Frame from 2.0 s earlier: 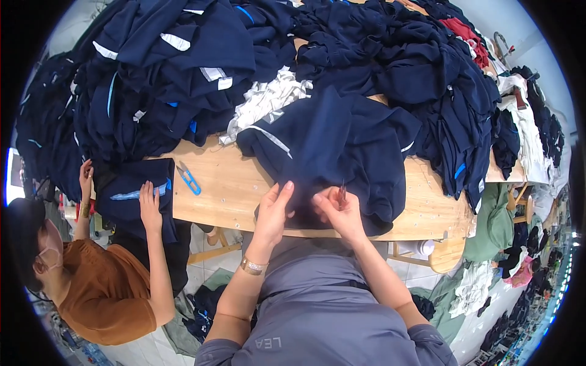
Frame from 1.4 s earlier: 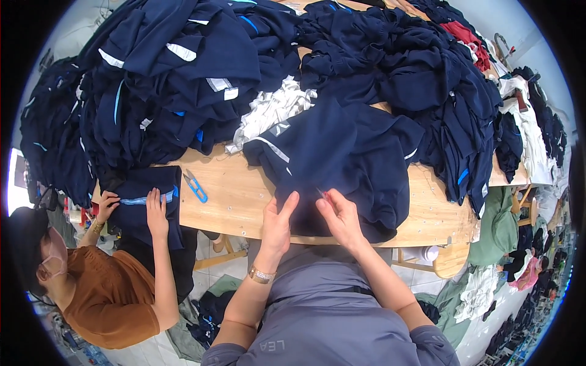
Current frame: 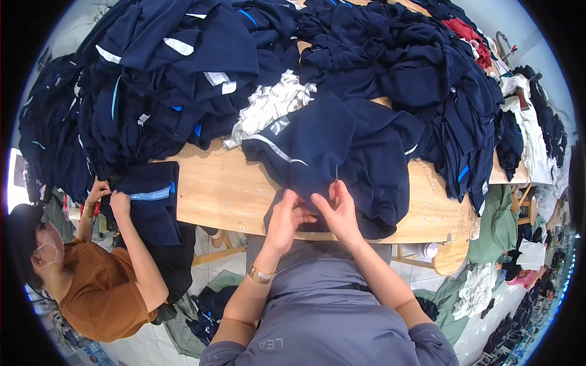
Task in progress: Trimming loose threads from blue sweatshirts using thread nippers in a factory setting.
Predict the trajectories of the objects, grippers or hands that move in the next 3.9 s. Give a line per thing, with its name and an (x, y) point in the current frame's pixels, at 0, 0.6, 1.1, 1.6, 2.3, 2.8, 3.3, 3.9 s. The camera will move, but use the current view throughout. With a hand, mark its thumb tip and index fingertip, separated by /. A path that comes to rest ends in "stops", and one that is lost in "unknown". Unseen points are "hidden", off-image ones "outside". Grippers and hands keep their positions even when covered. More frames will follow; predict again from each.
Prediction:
navy sweatshirt with white stripes: (337, 163) (334, 162) (325, 160) (321, 161) (295, 164) (289, 169) (297, 169) (298, 163)
red thread nippers: (337, 183) (358, 181) (391, 194) (405, 189) (400, 178) (414, 156) (425, 137) (324, 199)
left hand: (285, 189)/(308, 193) (284, 185)/(289, 196) (205, 159)/(202, 158) (356, 231)/(345, 220) (205, 194)/(195, 191) (245, 185)/(239, 164) (253, 216)/(232, 197) (307, 167)/(298, 159)
right hand: (315, 193)/(329, 196) (336, 184)/(349, 195) (378, 182)/(383, 190) (390, 186)/(397, 192) (378, 178)/(382, 174) (356, 210)/(362, 209) (410, 135)/(414, 131) (320, 199)/(331, 206)

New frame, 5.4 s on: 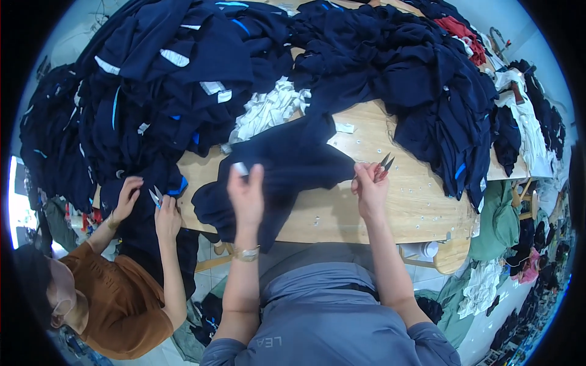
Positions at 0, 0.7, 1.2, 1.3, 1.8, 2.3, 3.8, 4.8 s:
navy sweatshirt with white stripes: (275, 174) (262, 183) (260, 180) stops
red thread nippers: (383, 167) (313, 191) (310, 190) (314, 189) (318, 179) (322, 187) (298, 207) (338, 177)
left hand: (258, 168)/(257, 167) (257, 205)/(256, 208) (264, 203)/(268, 201) (263, 203)/(268, 200) (259, 205)/(265, 205) (266, 200)/(270, 200) (273, 207)/(268, 195) (271, 204)/(273, 186)
right hand: (355, 165)/(365, 179) (292, 200)/(301, 203) (287, 202)/(295, 205) (289, 199)/(297, 204) (290, 192)/(307, 201) (301, 196)/(312, 201) (288, 215)/(307, 215) (315, 189)/(327, 192)

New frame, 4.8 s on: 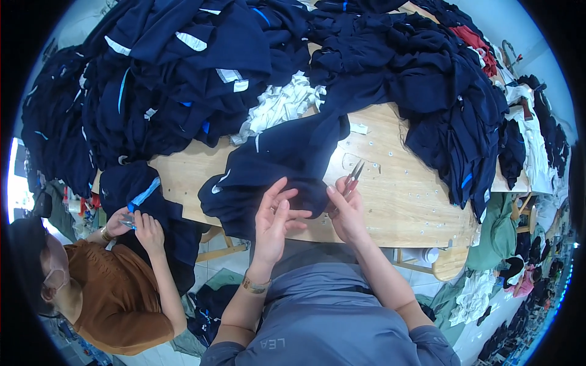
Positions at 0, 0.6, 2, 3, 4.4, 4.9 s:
navy sweatshirt with white stripes: (275, 172) (279, 168) (263, 185) (279, 196) (275, 196) (273, 196)
red thread nippers: (353, 178) (342, 169) (325, 190) (342, 159) (326, 184) (319, 194)
left hand: (284, 200)/(286, 182) (285, 201)/(279, 189) (270, 186)/(269, 188) (274, 178)/(267, 176) (280, 184)/(275, 183) (283, 183)/(279, 182)
right hand: (328, 187)/(340, 192) (325, 175)/(338, 177) (306, 194)/(313, 199) (323, 184)/(345, 179) (319, 193)/(329, 186) (314, 207)/(331, 195)

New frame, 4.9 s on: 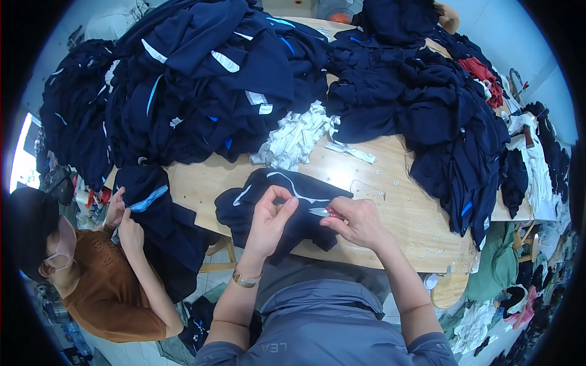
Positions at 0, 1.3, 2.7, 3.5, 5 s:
red thread nippers: (327, 213) (325, 210) (331, 210) (329, 212) (313, 247)
left hand: (295, 200)/(292, 199) (295, 199)/(292, 198) (292, 196)/(290, 195) (296, 198)/(292, 198) (301, 205)/(312, 218)
right hand: (321, 223)/(338, 215) (320, 221)/(339, 209) (324, 222)/(340, 212) (322, 223)/(342, 213) (321, 236)/(325, 231)

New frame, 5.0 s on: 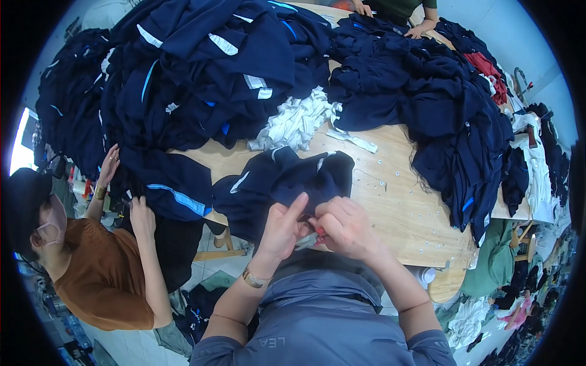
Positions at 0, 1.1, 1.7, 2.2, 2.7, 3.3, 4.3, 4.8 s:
navy sweatshirt with white stripes: (284, 190) (282, 194) (289, 196) outside (218, 3) (180, 23) stops
red thread nippers: (313, 238) (354, 189) (414, 205) (407, 209) (391, 213) (474, 143) (356, 248) (389, 195)
navy sweatshirt with white labels: hidden hidden hidden hidden hidden (460, 121) (374, 158) (340, 178)
left hand: (301, 194)/(312, 207) (309, 214)/(325, 215) (292, 218)/(289, 207) unknown
right hand: (322, 227)/(325, 222) (335, 198)/(347, 198) (407, 196)/(408, 201) (399, 204)/(401, 209) (382, 205)/(385, 214) (468, 140)/(465, 145) (357, 234)/(348, 229) (389, 196)/(390, 192)

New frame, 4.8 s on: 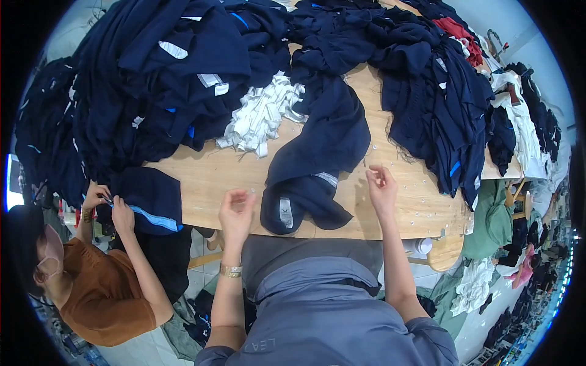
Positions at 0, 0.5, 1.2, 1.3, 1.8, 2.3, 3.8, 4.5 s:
red thread nippers: (370, 170) (367, 161) (326, 191) (312, 190) (376, 181) (311, 190) (323, 192) (359, 201)
navy sweatshirt with white labels: (316, 160) (318, 158) (298, 162) (295, 161) (307, 162) (298, 157) (298, 163) (297, 168)
left hand: (252, 196)/(243, 193) (327, 200)/(328, 197) (265, 179)/(275, 201) (275, 187)/(285, 203) (235, 173)/(261, 163) (254, 185)/(269, 173) (256, 195)/(295, 182) (231, 170)/(261, 163)
right hand: (369, 171)/(370, 167) (352, 160)/(358, 154) (306, 189)/(308, 175) (297, 192)/(303, 176) (354, 185)/(357, 182) (296, 194)/(303, 183) (304, 195)/(312, 190) (344, 209)/(348, 203)

